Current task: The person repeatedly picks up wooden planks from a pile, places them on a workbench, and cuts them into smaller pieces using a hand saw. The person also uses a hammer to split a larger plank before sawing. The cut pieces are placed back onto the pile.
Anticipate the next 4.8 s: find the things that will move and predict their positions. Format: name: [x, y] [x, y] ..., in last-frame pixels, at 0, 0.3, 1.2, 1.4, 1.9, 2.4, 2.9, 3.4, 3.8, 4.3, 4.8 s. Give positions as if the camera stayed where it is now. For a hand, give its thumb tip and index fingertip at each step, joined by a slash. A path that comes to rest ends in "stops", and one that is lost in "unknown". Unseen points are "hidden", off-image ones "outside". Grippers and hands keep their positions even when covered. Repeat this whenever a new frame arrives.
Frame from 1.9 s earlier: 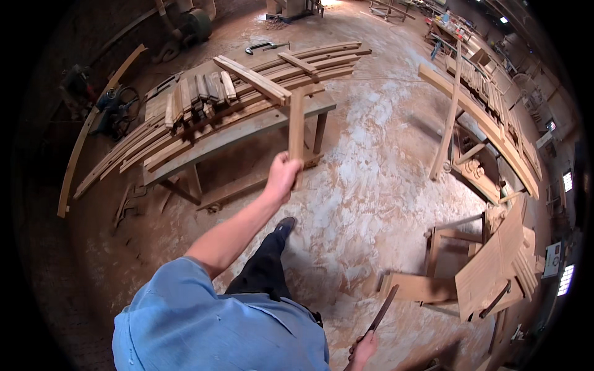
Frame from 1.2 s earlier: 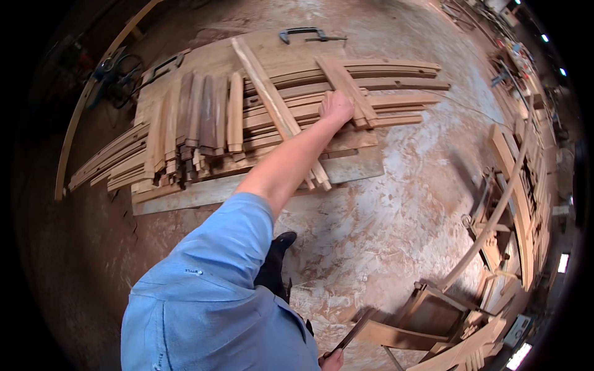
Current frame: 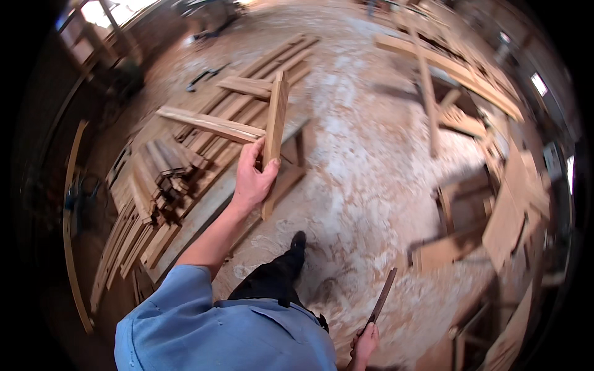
dark narrow push stick: [381, 301] outside outside outside outside outside outside outside outside outside outside
short light wooden slat: [274, 142] [406, 288] outside outside outside outside outside outside outside outside outside
left hand: [273, 163]/[265, 140] [404, 285]/[409, 278] outside outside outside outside outside outside outside outside outside
right hand: [372, 323]/[364, 330] outside outside outside outside outside outside outside outside outside outside

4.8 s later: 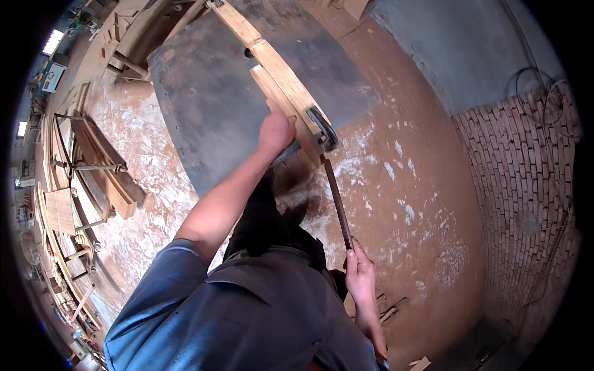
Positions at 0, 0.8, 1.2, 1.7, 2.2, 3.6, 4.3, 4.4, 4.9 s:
dark narrow push stick: [339, 208] [313, 161] [285, 113] [245, 60] [264, 137] [141, 267] [121, 284] [123, 292] [129, 310]
short light wooden slat: [287, 113] [268, 83] [247, 57] [224, 25] [164, 71] [152, 358] outside stops
left hand: [293, 119]/[268, 104] [270, 87]/[248, 76] [248, 56]/[230, 51] [235, 30]/[218, 30] [170, 97]/[174, 89] [152, 351]/[152, 351] [163, 370]/[164, 368] [165, 369]/[167, 367] outside
right hand: [351, 251]/[352, 239] [328, 198]/[332, 187] [297, 146]/[305, 140] [256, 82]/[263, 79] [281, 166]/[285, 159] [142, 262]/[148, 262] [119, 282]/[122, 281] [121, 290]/[124, 290] [124, 308]/[126, 307]

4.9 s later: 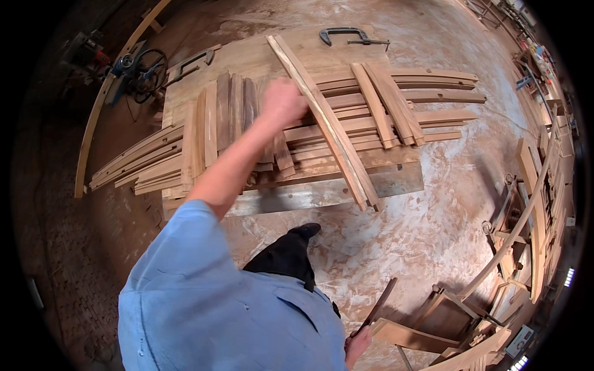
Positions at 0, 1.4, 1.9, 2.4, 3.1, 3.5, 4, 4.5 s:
dark narrow push stick: [377, 307] [283, 359] [209, 366] [171, 360] [171, 368] outside outside outside
short dark brown wooden slat: [265, 125] [371, 345] outside outside outside outside outside outside
left hand: [303, 99]/[292, 90] [342, 345]/[366, 343] outside outside outside outside outside outside
right hand: [368, 327]/[360, 332] [263, 362]/[256, 358] [195, 358]/[198, 355] [165, 355]/[169, 354] [159, 361]/[161, 359] [165, 368]/[167, 366] outside outside

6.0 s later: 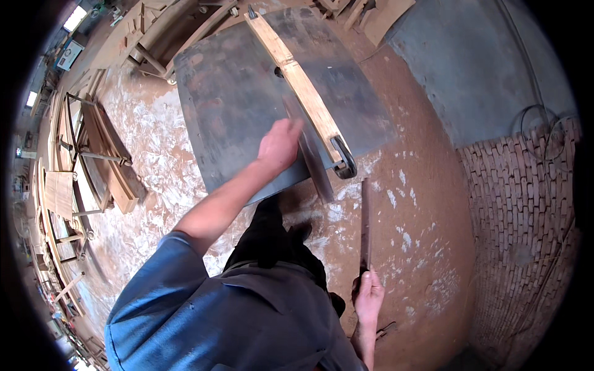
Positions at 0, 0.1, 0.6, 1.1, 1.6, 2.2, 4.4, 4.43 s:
dark narrow push stick: [366, 230] [355, 236] [344, 222] [327, 182] [300, 130] [253, 91] [132, 271] [130, 270]
short dark brown wooden slat: [308, 148] [307, 150] [309, 139] [289, 104] [270, 70] [236, 37] [126, 365] [126, 366]
left hand: [296, 142]/[296, 127] [300, 149]/[292, 136] [309, 142]/[289, 128] [289, 106]/[274, 101] [269, 69]/[256, 69] [254, 48]/[243, 49] [132, 356]/[130, 353] [132, 358]/[130, 354]
right hand: [365, 272]/[363, 261] [358, 276]/[357, 265] [355, 262]/[358, 253] [338, 217]/[343, 208] [311, 159]/[318, 154] [269, 110]/[276, 112] [134, 266]/[141, 266] [133, 266]/[139, 265]

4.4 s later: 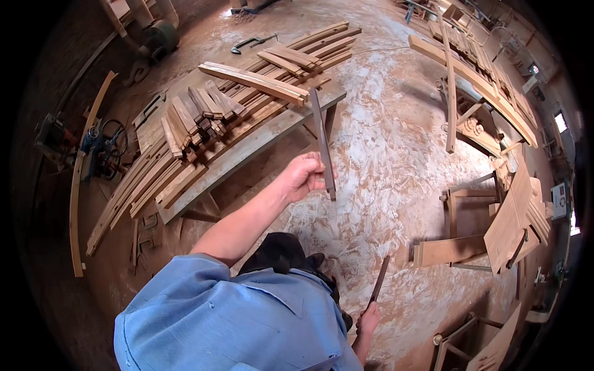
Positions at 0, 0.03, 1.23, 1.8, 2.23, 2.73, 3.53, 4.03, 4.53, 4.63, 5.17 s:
dark narrow push stick: [379, 283] [382, 280] [381, 229] [381, 221] [383, 217] [381, 207] [363, 247] [294, 360] outside outside outside
short dark brown wooden slat: [323, 145] [321, 140] [316, 55] [310, 51] [287, 60] [285, 54] [285, 54] hidden hidden hidden hidden
short grey-tan wooden slat: [206, 103] [206, 103] [206, 103] [206, 103] [206, 103] [219, 107] [293, 77] [389, 294] outside outside outside
left hand: [322, 167]/[331, 164] [321, 161]/[330, 158] [311, 69]/[320, 70] [311, 69]/[317, 70] [296, 69]/[290, 74] [222, 96]/[216, 96] [295, 77]/[301, 75] [397, 279]/[403, 287] outside outside outside
right hand: [375, 303]/[366, 309] [378, 300]/[369, 306] [379, 249]/[371, 255] [379, 240]/[371, 247] [383, 233]/[375, 243] [384, 221]/[380, 233] [356, 270]/[346, 276] [272, 364]/[265, 358] outside outside outside

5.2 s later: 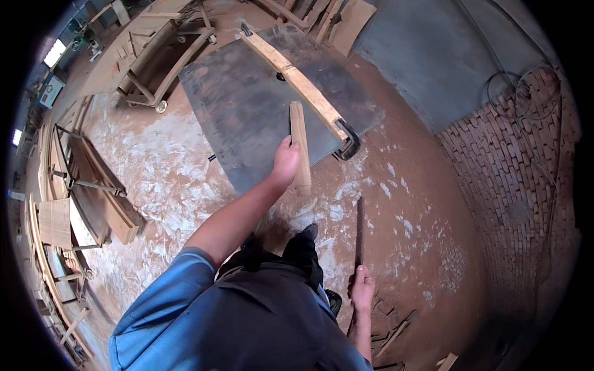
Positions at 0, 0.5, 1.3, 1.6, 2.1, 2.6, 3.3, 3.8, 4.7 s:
dark narrow push stick: [359, 239] [361, 192] [327, 146] [309, 121] [288, 90] [295, 141] [318, 162] [326, 159] [359, 197]
short grey-tan wooden slat: [300, 148] [307, 119] [281, 93] [268, 80] [249, 61] [239, 57] [225, 76] [223, 86] [312, 128]
left hand: [297, 142]/[296, 135] [310, 123]/[300, 125] [285, 98]/[273, 99] [270, 83]/[260, 85] [252, 61]/[242, 63] [240, 66]/[244, 63] [238, 106]/[238, 91] [236, 120]/[234, 106] [315, 131]/[298, 126]
right hand: [360, 266]/[353, 273] [377, 228]/[376, 216] [343, 175]/[344, 167] [326, 147]/[327, 141] [294, 104]/[297, 101] [318, 162]/[315, 157] [344, 189]/[337, 181] [348, 189]/[342, 184] [380, 230]/[378, 223]

